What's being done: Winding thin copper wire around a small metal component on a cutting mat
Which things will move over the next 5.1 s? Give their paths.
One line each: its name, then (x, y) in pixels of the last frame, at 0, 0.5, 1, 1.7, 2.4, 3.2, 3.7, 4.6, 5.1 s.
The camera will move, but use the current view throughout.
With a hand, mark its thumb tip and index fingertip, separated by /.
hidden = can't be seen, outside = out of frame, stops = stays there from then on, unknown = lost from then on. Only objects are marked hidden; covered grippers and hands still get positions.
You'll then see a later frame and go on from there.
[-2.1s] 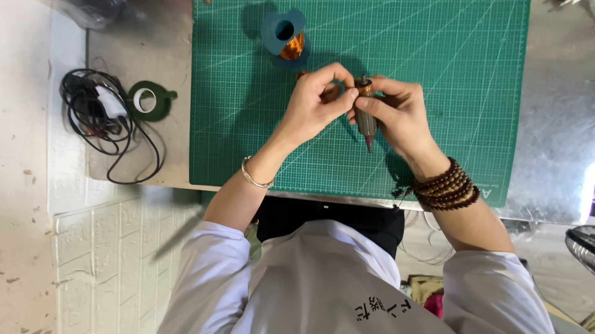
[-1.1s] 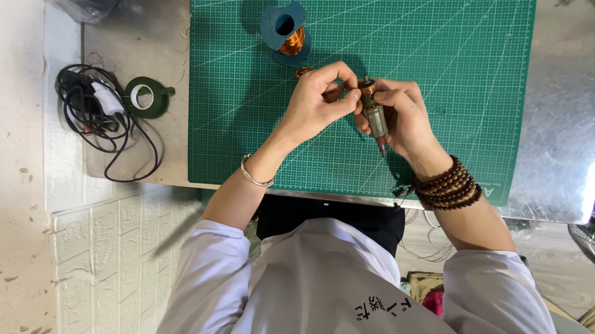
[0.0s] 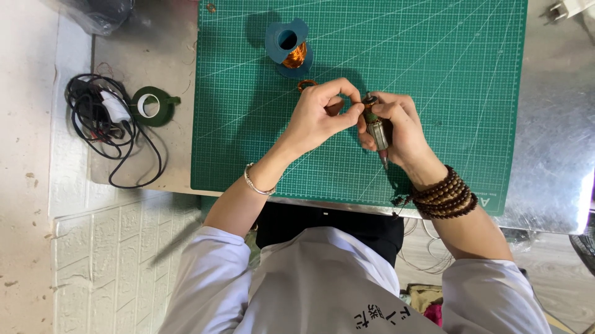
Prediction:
small metal motor armature: (377, 129) (377, 130) (376, 128) (368, 117) (369, 120) (371, 121) (370, 120) (375, 122) (376, 124)
right hand: (373, 110)/(358, 117) (371, 112)/(359, 119) (367, 108)/(369, 95) (359, 106)/(355, 99) (361, 107)/(349, 98) (364, 104)/(349, 94) (369, 108)/(351, 95) (378, 107)/(365, 92) (378, 108)/(371, 102)

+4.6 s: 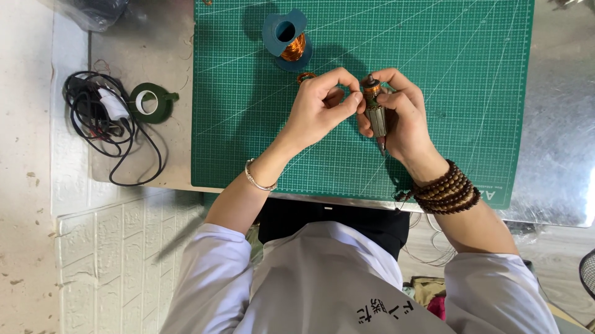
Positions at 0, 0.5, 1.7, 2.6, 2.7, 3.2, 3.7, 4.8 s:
small metal motor armature: (377, 114) (378, 116) (367, 104) (369, 109) (368, 105) (372, 111) (376, 114) (375, 116)
right hand: (380, 98)/(366, 83) (380, 99)/(372, 94) (357, 97)/(357, 82) (361, 100)/(360, 88) (360, 98)/(357, 87) (373, 99)/(355, 93) (376, 99)/(366, 100) (376, 102)/(368, 103)

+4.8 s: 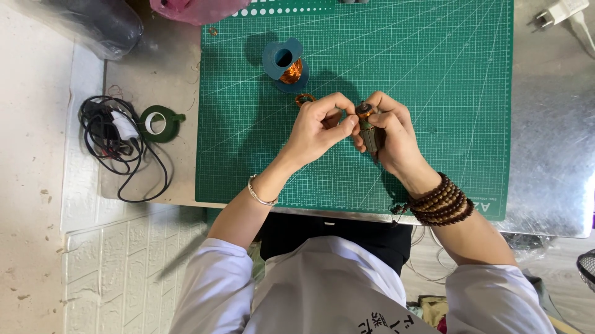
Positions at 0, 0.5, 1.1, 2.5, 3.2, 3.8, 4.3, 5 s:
right hand: (368, 119)/(361, 120) (360, 126)/(361, 107) (361, 116)/(352, 111) (364, 116)/(358, 110) (363, 117)/(351, 115) (364, 118)/(354, 120) (363, 121)/(353, 118) (363, 120)/(357, 107)

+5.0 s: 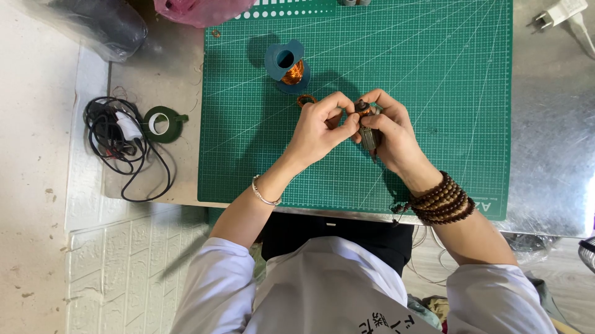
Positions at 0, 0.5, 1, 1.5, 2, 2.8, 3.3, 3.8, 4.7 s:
loose bundle of thin copper wire: (307, 100) (307, 101) (307, 101) (307, 101) (305, 98) (307, 102) (310, 99) (311, 100) (336, 117)

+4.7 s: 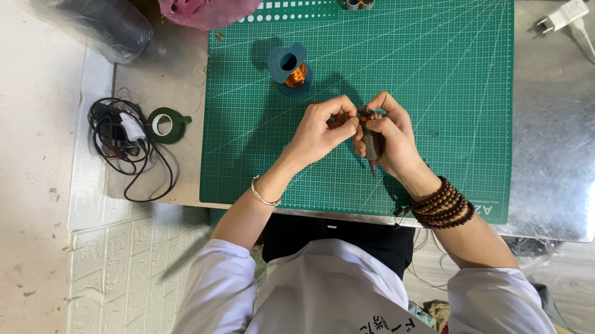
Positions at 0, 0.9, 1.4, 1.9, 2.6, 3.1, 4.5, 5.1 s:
small metal motor armature: (370, 140) (361, 130) (359, 129) (361, 133) (362, 134) (366, 136) (369, 139) (370, 139)
right hand: (367, 123)/(367, 112) (351, 121)/(355, 107) (354, 119)/(356, 102) (362, 116)/(351, 108) (360, 120)/(351, 112) (360, 123)/(354, 118) stops

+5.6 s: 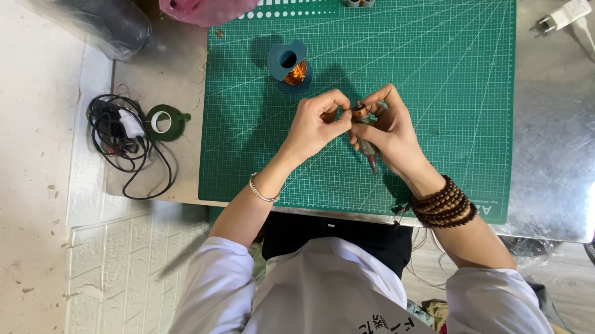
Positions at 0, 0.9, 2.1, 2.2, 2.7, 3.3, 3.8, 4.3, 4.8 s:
small metal motor armature: (366, 136) (363, 124) (362, 127) (362, 127) (362, 128) (367, 130) (372, 132) (375, 132) (378, 133)
right hand: (352, 126)/(364, 104) (356, 111)/(350, 100) (346, 124)/(351, 99) (347, 123)/(352, 97) (351, 121)/(354, 101) (364, 117)/(355, 105) (368, 114)/(366, 100) (377, 107)/(370, 99) (377, 108)/(372, 99)

